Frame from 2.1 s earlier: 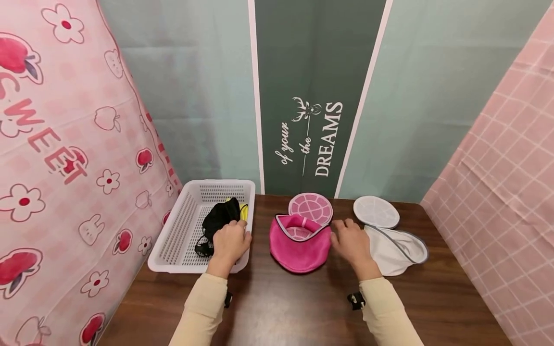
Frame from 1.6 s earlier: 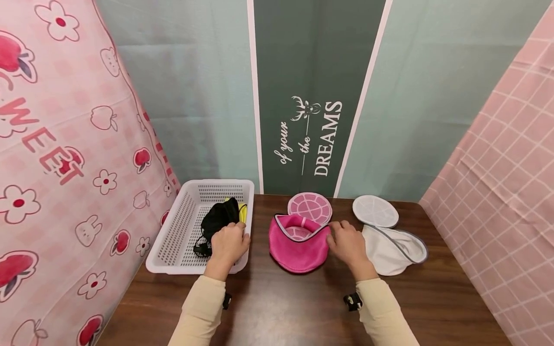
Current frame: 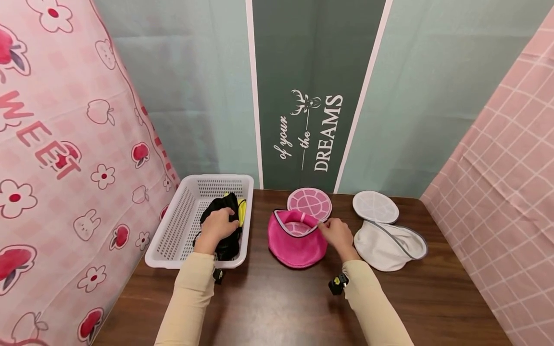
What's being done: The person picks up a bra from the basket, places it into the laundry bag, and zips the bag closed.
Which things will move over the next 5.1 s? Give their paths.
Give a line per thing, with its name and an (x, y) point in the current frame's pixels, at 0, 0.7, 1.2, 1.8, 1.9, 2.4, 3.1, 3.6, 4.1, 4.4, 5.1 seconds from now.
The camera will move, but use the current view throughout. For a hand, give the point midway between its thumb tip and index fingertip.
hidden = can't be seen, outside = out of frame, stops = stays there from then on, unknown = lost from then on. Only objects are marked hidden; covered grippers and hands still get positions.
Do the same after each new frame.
black bra: (225, 205) (228, 213) (230, 213) (231, 210) (230, 210) (231, 218) (230, 219) (232, 219) (229, 226) stops
left hand: (239, 218) (232, 216) (232, 219) (229, 219) (229, 216) (230, 207) (233, 202) (236, 199) (230, 210) stops

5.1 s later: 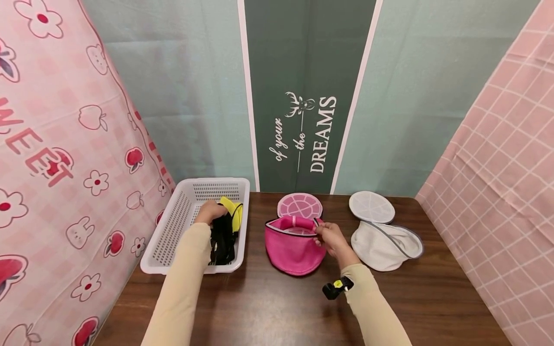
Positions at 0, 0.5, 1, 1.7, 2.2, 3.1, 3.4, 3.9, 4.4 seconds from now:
black bra: (222, 229) (221, 229) (221, 229) (220, 226) (222, 222) (218, 222) (221, 218) (226, 209) (243, 204)
left hand: (225, 214) (224, 217) (220, 220) (219, 218) (223, 209) (218, 217) (222, 213) (226, 202) (236, 205)

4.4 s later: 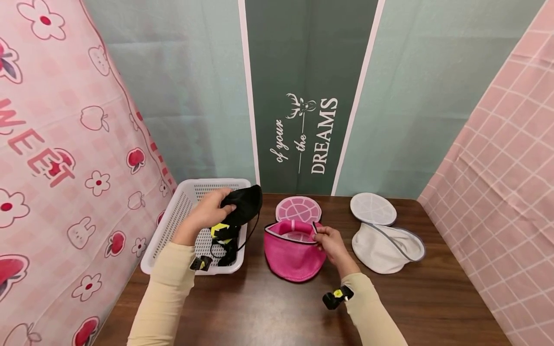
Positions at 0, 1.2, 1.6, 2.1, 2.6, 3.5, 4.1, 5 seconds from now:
black bra: (243, 205) (270, 182) (280, 179) (288, 192) (287, 203) (291, 219) (292, 230) (303, 231)
left hand: (236, 206) (263, 185) (277, 180) (286, 190) (286, 199) (293, 212) (293, 229) (306, 242)

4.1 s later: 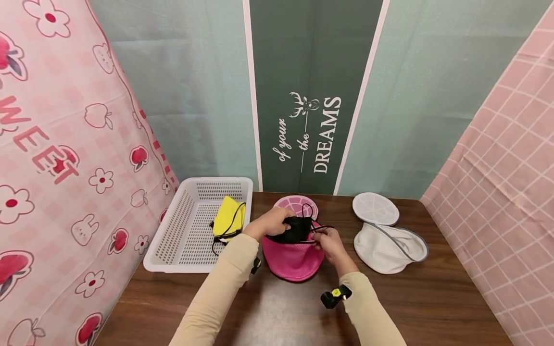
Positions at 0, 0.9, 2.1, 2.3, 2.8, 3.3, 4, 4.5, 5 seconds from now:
black bra: (294, 229) (306, 231) (306, 236) (306, 236) (306, 236) (306, 235) (297, 234) stops
left hand: (295, 228) (309, 242) (316, 236) (315, 243) (314, 245) (314, 242) (287, 226) (277, 234) (276, 239)

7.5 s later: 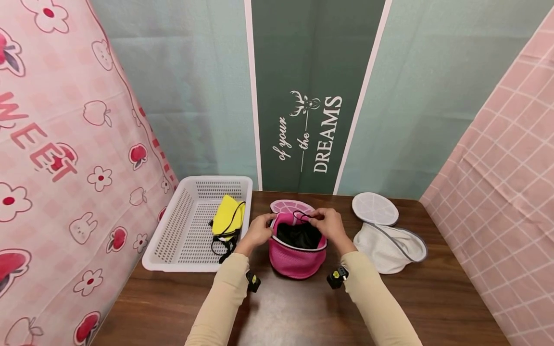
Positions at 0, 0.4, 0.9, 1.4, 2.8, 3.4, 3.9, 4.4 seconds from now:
right hand: (316, 220) (306, 232) (298, 245) (294, 250) (301, 236) (310, 220) (319, 209) (326, 212)

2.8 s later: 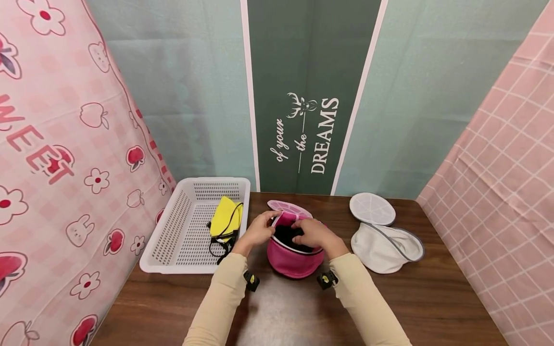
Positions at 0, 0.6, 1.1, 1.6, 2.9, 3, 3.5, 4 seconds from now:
right hand: (298, 236) (307, 221) (317, 210) (323, 212) (326, 210) (325, 211) (327, 211) (330, 208)

